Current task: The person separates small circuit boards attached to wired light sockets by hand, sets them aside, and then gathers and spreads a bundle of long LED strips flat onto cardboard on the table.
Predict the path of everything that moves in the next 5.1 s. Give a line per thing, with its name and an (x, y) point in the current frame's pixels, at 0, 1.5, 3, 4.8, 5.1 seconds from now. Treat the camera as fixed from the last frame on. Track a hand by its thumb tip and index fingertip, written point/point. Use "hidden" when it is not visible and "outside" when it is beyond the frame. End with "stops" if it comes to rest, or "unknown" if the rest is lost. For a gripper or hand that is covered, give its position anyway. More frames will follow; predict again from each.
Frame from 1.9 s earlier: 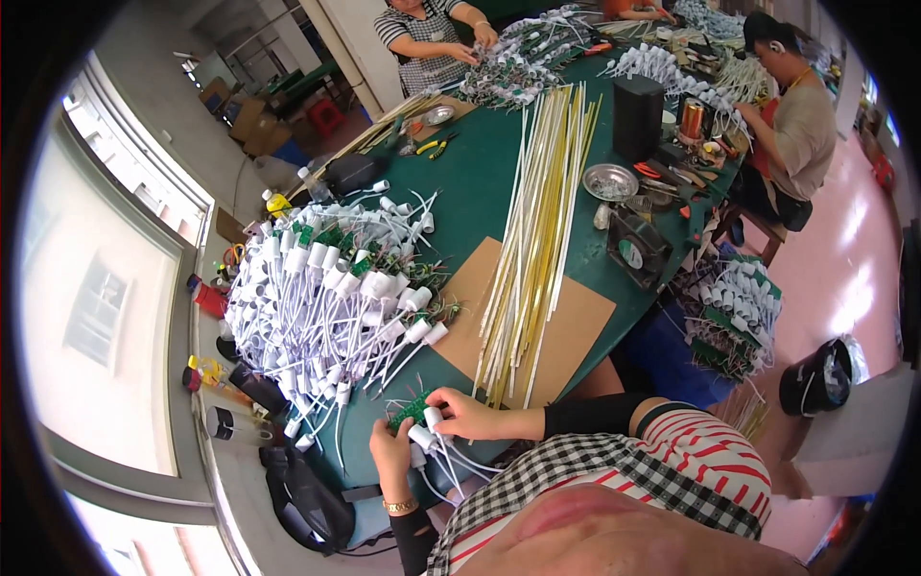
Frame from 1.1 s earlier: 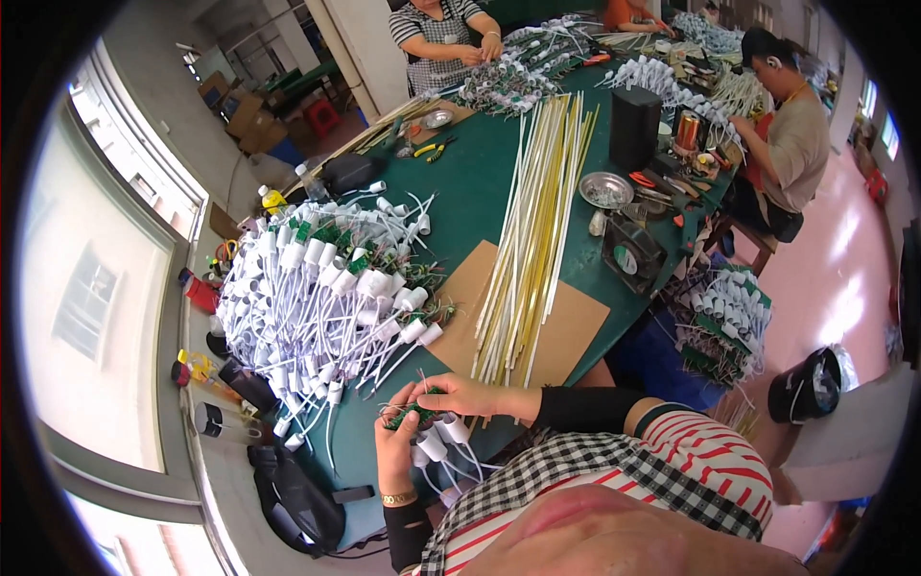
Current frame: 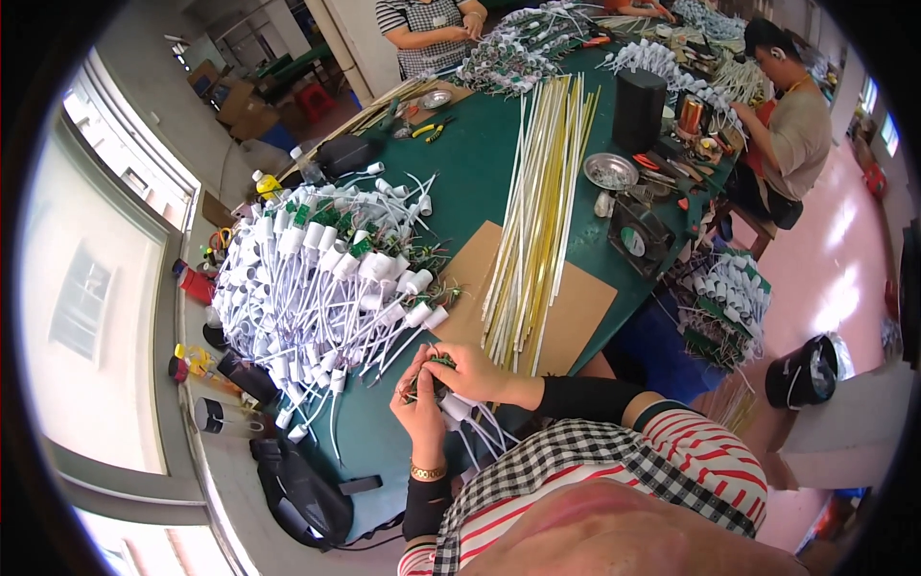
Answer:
short green circuit board piece with white wired sockets: (448, 397) (469, 392) (481, 366) hidden hidden
left hand: (428, 371)/(426, 356) (431, 357)/(454, 341) (510, 415)/(514, 403) (241, 245)/(245, 227) (243, 233)/(232, 226)
right hand: (429, 368)/(426, 362) (447, 377)/(442, 365) (488, 311)/(485, 302) (754, 309)/(761, 309) (764, 339)/(769, 338)

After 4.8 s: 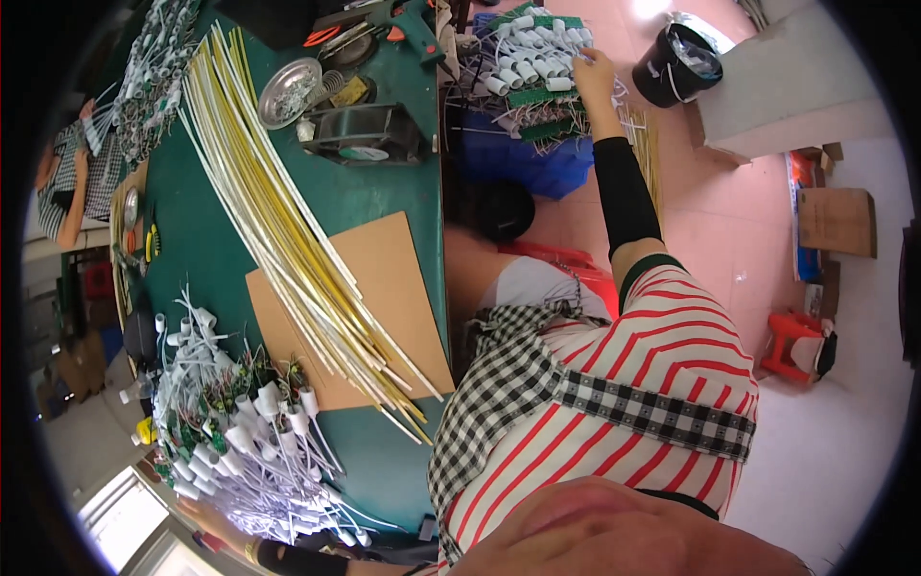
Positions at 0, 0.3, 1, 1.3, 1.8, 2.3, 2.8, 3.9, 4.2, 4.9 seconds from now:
long green circuit board strip with white wired sockets: hidden hidden hidden hidden (546, 19) outside (430, 346) (403, 463) (408, 467) (416, 431)
left hand: (191, 499)/(177, 489) (184, 505)/(175, 506) (243, 507)/(226, 522) (268, 489)/(257, 490) (298, 500)/(296, 499) (309, 500)/(300, 499) (374, 411)/(336, 371) (370, 470)/(359, 467) (354, 482)/(352, 474) (390, 440)/(394, 441)
right hand: (574, 59)/(583, 52) (609, 75)/(614, 69) (575, 48)/(575, 40) (580, 8)/(583, 7) (566, 10)/(575, 12) outside (435, 280)/(384, 273) (370, 459)/(363, 450) (376, 459)/(359, 454) (371, 426)/(350, 425)

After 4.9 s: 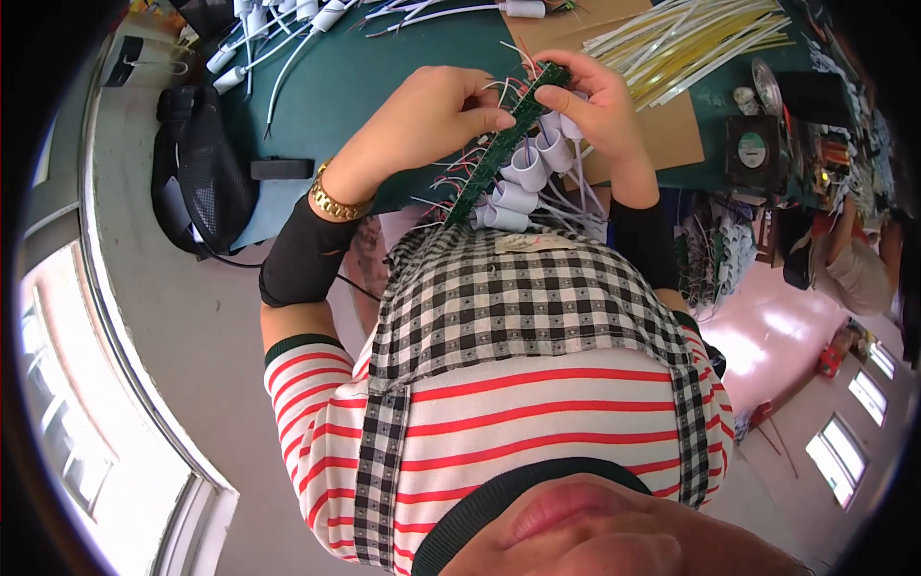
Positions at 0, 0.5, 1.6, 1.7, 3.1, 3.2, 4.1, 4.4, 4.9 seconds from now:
long green circuit board strip with white wired sockets: (521, 158) (533, 163) (574, 182) (574, 182) (576, 192) (569, 191) (576, 195) stops
left hand: (509, 118)/(479, 121) (513, 165)/(500, 138) (554, 156)/(564, 151) (555, 155)/(564, 150) (544, 186)/(532, 180) (517, 162)/(517, 155) (488, 190)/(489, 177) (527, 186)/(520, 185) (498, 230)/(494, 225)
right hand: (539, 95)/(528, 63) (552, 93)/(543, 63) (614, 119)/(605, 90) (614, 119)/(605, 90) (613, 136)/(598, 101) (609, 138)/(595, 106) (618, 139)/(607, 109) stops

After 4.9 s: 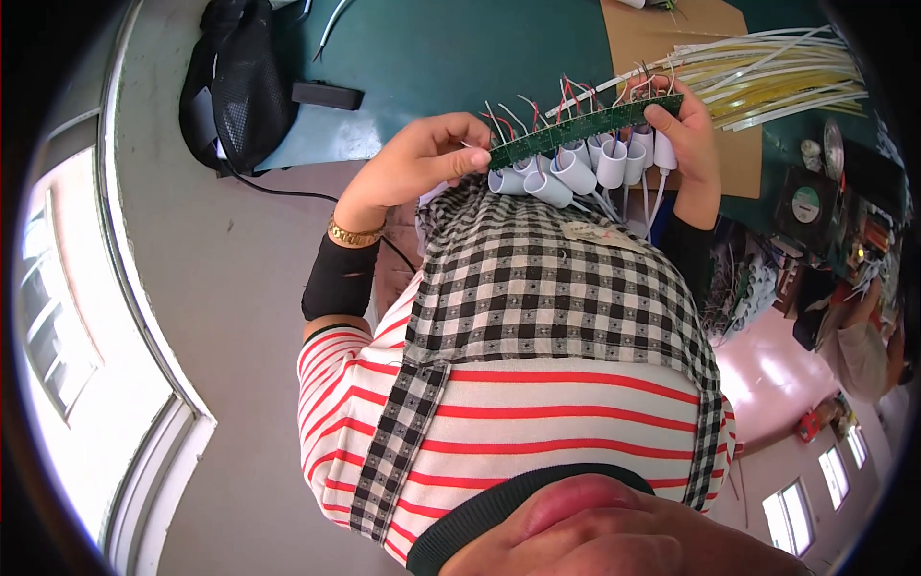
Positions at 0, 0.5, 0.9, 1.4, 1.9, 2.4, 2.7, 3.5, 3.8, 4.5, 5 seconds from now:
long green circuit board strip with white wired sockets: (586, 151) (582, 156) (572, 138) (585, 153) (617, 125) (616, 118) (616, 115) (596, 122) (594, 122) (628, 133) (631, 131)
left hand: (490, 159)/(489, 156) (481, 154)/(467, 164) (392, 70)/(401, 56) (536, 151)/(549, 115) (560, 108)/(562, 87) (566, 105)/(564, 80) (547, 93)/(546, 73) (531, 99)/(532, 77) (537, 96)/(537, 75) (580, 101)/(581, 79) (584, 95)/(582, 73)
right hand: (647, 108)/(641, 78) (642, 117)/(633, 88) (636, 119)/(631, 94) (670, 118)/(647, 94) (688, 71)/(677, 56) (676, 38)/(683, 35) (687, 60)/(689, 56) (644, 89)/(629, 64) (638, 69)/(633, 67) (685, 88)/(676, 75) (690, 81)/(700, 73)

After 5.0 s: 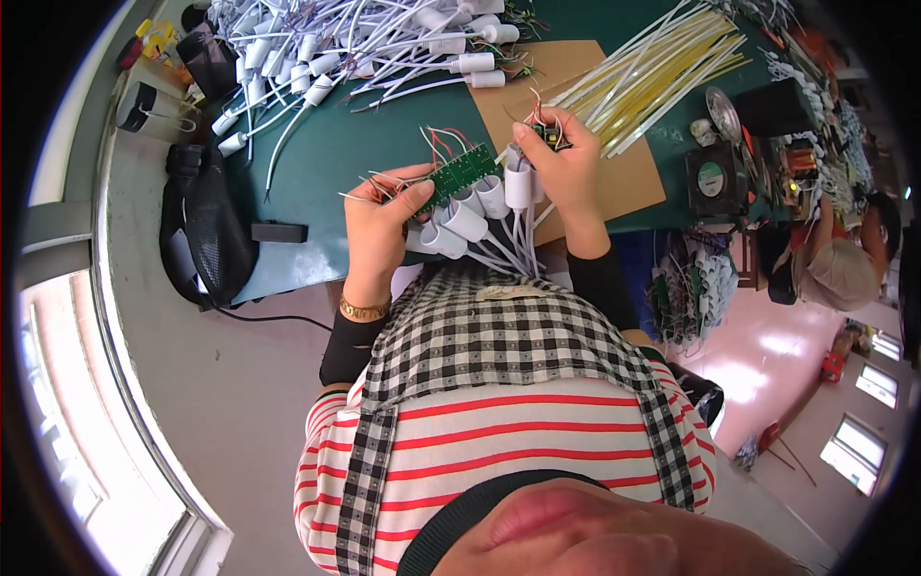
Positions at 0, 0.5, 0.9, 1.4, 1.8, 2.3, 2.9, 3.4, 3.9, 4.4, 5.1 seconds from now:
long green circuit board strip with white wired sockets: (479, 197) (466, 196) (476, 190) (479, 196) (477, 196) (469, 202) (466, 210) (547, 203) (619, 67) hidden hidden
left hand: (430, 186)/(428, 168) (428, 172)/(429, 152) (452, 169)/(449, 153) (458, 172)/(459, 154) (456, 170)/(455, 155) (452, 176)/(455, 167) (446, 170)/(435, 172) (421, 131)/(392, 98) (555, 196)/(546, 201) unknown
right hand: (514, 131)/(523, 119) (484, 171)/(477, 142) (491, 143)/(502, 122) (493, 171)/(482, 146) (481, 172)/(479, 151) (482, 179)/(457, 147) (465, 175)/(462, 164) (557, 180)/(562, 165) (707, 51)/(684, 22) (581, 86)/(555, 81) (526, 222)/(521, 214)

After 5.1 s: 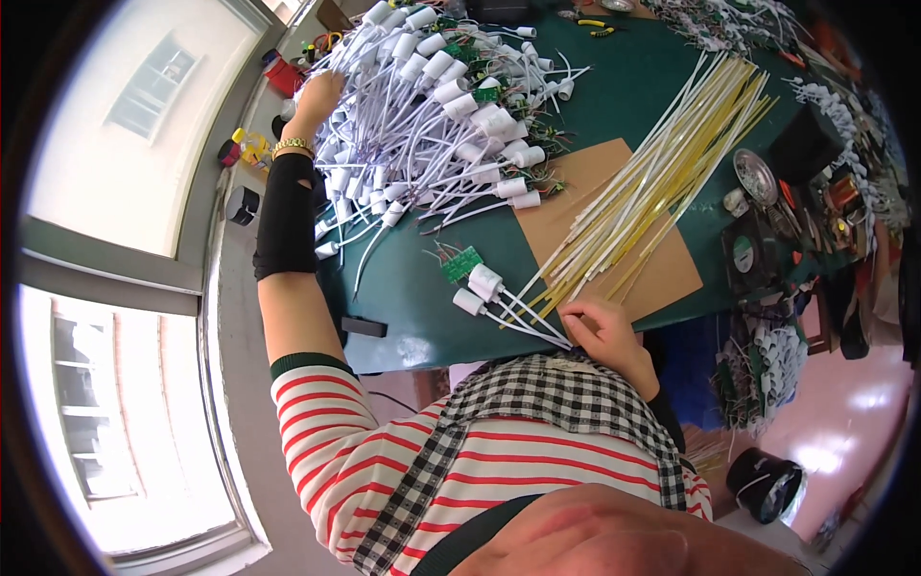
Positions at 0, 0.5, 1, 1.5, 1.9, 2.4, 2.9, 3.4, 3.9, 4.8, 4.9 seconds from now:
small green circuit board piece with three white wired sockets: (476, 284) (476, 284) (496, 270) (520, 290) (531, 285) (552, 283) (558, 282) (587, 245) (584, 80) hidden hidden
left hand: (343, 75)/(335, 82) (387, 179)/(372, 189) (490, 252)/(482, 240) (512, 238)/(534, 226) (515, 228)/(543, 223) (540, 237)/(526, 202) (572, 241)/(558, 208) (579, 315)/(584, 282) (506, 86)/(500, 96) (378, 107)/(365, 85) (380, 108)/(368, 85)
right hand: (570, 319)/(567, 313) (556, 269)/(548, 266) (505, 255)/(491, 241) (512, 256)/(512, 250) (516, 265)/(512, 250) (539, 249)/(537, 231) (560, 240)/(558, 226) (604, 194)/(602, 186) (642, 181)/(635, 171) (776, 401)/(787, 411) (777, 404)/(788, 415)

